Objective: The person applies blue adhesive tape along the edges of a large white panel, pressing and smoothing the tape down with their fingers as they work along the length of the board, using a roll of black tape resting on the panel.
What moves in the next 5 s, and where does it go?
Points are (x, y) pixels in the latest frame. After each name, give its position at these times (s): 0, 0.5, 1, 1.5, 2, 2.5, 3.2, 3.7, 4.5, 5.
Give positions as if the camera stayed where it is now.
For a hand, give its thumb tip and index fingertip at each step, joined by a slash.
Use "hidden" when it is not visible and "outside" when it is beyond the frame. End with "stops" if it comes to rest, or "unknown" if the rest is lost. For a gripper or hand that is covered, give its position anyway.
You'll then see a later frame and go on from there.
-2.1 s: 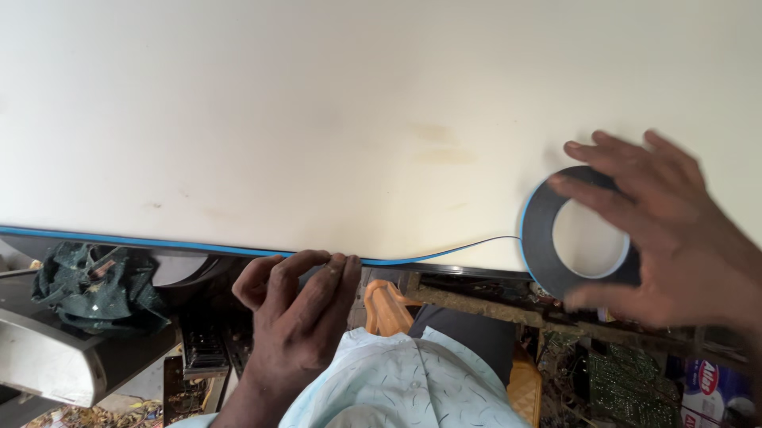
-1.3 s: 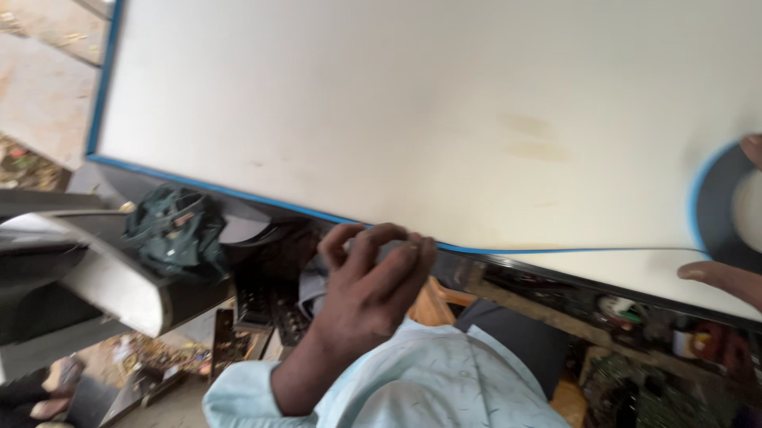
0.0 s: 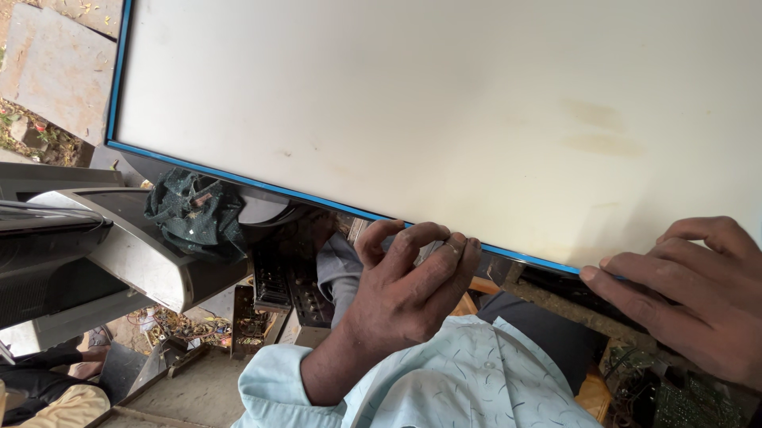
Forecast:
left hand: (463, 262)/(476, 244) (451, 267)/(463, 246) (447, 271)/(458, 251) (446, 273)/(456, 256) (448, 275)/(458, 257) (448, 271)/(461, 252) (497, 282)/(515, 260) (519, 283)/(546, 262) (509, 273)/(535, 252) (502, 274)/(522, 250)
right hand: (634, 306)/(595, 278) (612, 306)/(575, 281) (603, 311)/(566, 284) (597, 313)/(565, 286) (597, 312)/(566, 287) (597, 312)/(571, 286) (609, 304)/(566, 274) (633, 307)/(610, 273) (637, 305)/(599, 276) (630, 309)/(587, 273)

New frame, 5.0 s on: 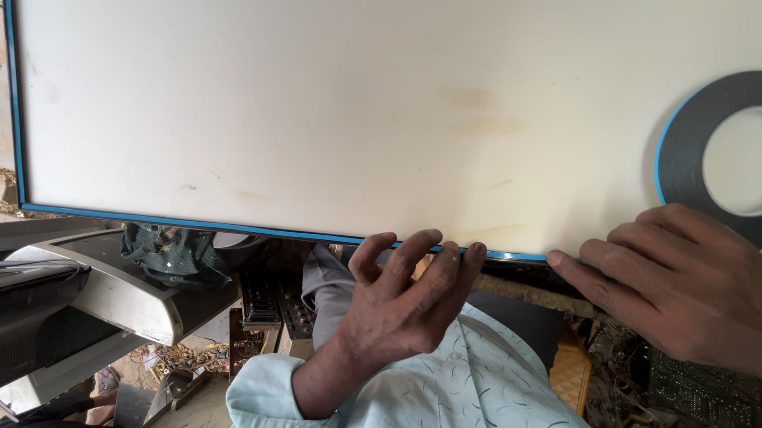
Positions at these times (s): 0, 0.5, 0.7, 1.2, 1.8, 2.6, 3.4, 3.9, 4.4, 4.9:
black tape roll with blue backing: (738, 158) (738, 158) (738, 158) outside outside outside stops
left hand: (459, 278)/(475, 249) (492, 275)/(509, 257) (497, 269)/(511, 252) (530, 265)/(559, 234) (542, 233)/(558, 212) (547, 215)/(582, 181) (573, 227)/(592, 193) (584, 238)/(597, 200) (576, 239)/(601, 200) (583, 233)/(604, 200)
right hand: (608, 293)/(556, 261) (592, 295)/(553, 257) (650, 275)/(627, 244) outside outside (761, 163)/outside (741, 235)/(684, 203) (745, 251)/(706, 218) (747, 255)/(710, 223) outside/(731, 200)

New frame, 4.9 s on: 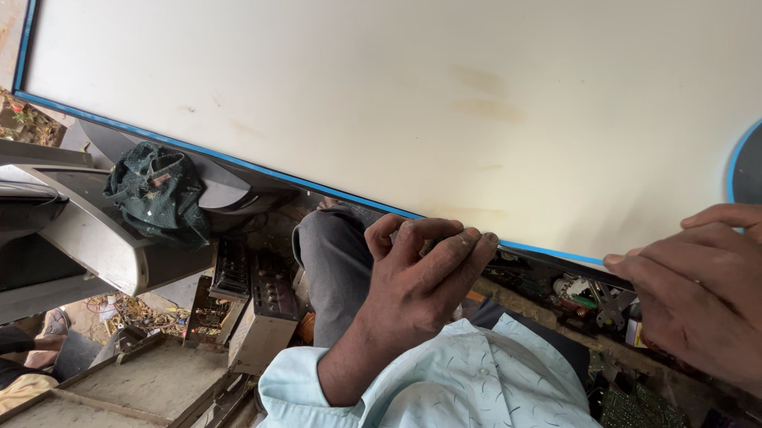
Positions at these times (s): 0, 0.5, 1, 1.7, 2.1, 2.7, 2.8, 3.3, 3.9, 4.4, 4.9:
left hand: (476, 262)/(493, 236) (473, 268)/(492, 239) (476, 265)/(489, 239) (473, 272)/(488, 244) (474, 270)/(488, 244) (536, 299)/(558, 272) (537, 297)/(557, 270) (532, 292)/(556, 264) (537, 292)/(557, 265) (546, 291)/(561, 267) (546, 294)/(557, 268)
right hand: (649, 280)/(614, 260) (631, 308)/(602, 278) (614, 307)/(588, 283) (607, 306)/(582, 279) (612, 307)/(581, 282) (621, 304)/(584, 267) (629, 306)/(598, 270) (668, 301)/(627, 282) (664, 320)/(638, 298) (671, 320)/(638, 303) (677, 321)/(642, 302)

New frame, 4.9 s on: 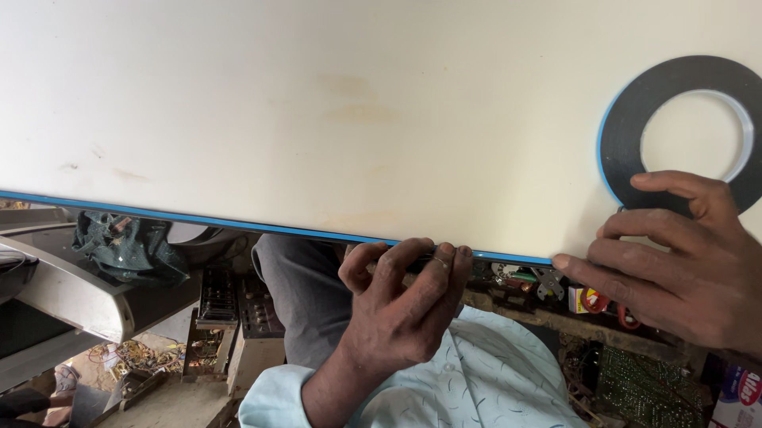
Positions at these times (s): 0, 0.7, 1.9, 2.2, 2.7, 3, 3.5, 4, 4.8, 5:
black tape roll with blue backing: (688, 137) (679, 135) outside stops
left hand: (462, 278)/(465, 252) (509, 287)/(522, 257) (506, 276)/(528, 244) (510, 279)/(529, 248) (511, 276)/(527, 252) (507, 275)/(525, 253) (506, 278)/(522, 256) (502, 281)/(521, 255) (514, 284)/(528, 267) (512, 286)/(529, 260)
right hand: (604, 281)/(566, 268) (628, 248)/(632, 193) (625, 257)/(608, 220) (658, 272)/(609, 252) (663, 295)/(624, 269) (657, 292)/(626, 276) (650, 289)/(616, 272) (647, 294)/(620, 276) (667, 319)/(644, 294) (706, 346)/(662, 311)

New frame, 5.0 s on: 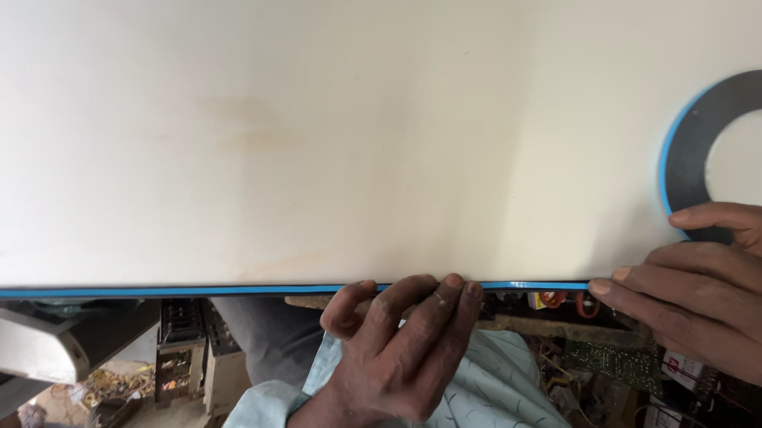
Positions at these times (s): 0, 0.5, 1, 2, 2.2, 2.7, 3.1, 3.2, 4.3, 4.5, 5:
left hand: (456, 308)/(469, 283) (431, 291)/(415, 256) (431, 286)/(422, 245) (418, 293)/(423, 245) (411, 284)/(407, 231) (432, 295)/(444, 252) (448, 309)/(462, 270) (449, 306)/(464, 271) (482, 319)/(498, 295) (508, 315)/(533, 285) (507, 308)/(532, 280)
right hand: (647, 325)/(607, 299) (650, 307)/(618, 290) (650, 263)/(632, 234) (670, 238)/(660, 216) (662, 227)/(652, 207) (673, 222)/(663, 204) (661, 225)/(639, 208) (654, 245)/(623, 235) (650, 294)/(622, 273) (636, 292)/(622, 276) (629, 296)/(620, 286)

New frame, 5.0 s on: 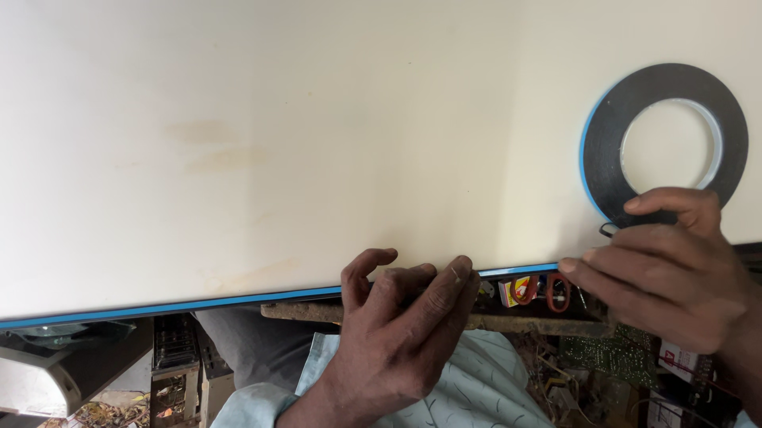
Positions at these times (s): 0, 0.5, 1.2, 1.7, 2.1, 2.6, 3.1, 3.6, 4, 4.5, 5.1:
black tape roll with blue backing: (664, 145) (664, 145) (664, 145) (641, 124) (686, 112) (746, 147) outside stops
left hand: (456, 306)/(474, 278) (459, 308)/(475, 281) (499, 308)/(517, 277) (502, 288)/(515, 264) (491, 284)/(511, 257) (479, 291)/(503, 265) (488, 299)/(508, 279) (500, 309)/(516, 289) (501, 313)/(518, 294) (504, 313)/(521, 296) (507, 315)/(523, 295)
right hand: (579, 287)/(569, 279) (582, 298)/(573, 278) (573, 280)/(561, 271) (617, 232)/(611, 187) (695, 196)/(710, 143) (697, 207)/(718, 150) (602, 276)/(583, 241) (657, 309)/(615, 292) (664, 307)/(623, 299) (657, 311)/(621, 299) (663, 313)/(627, 294)

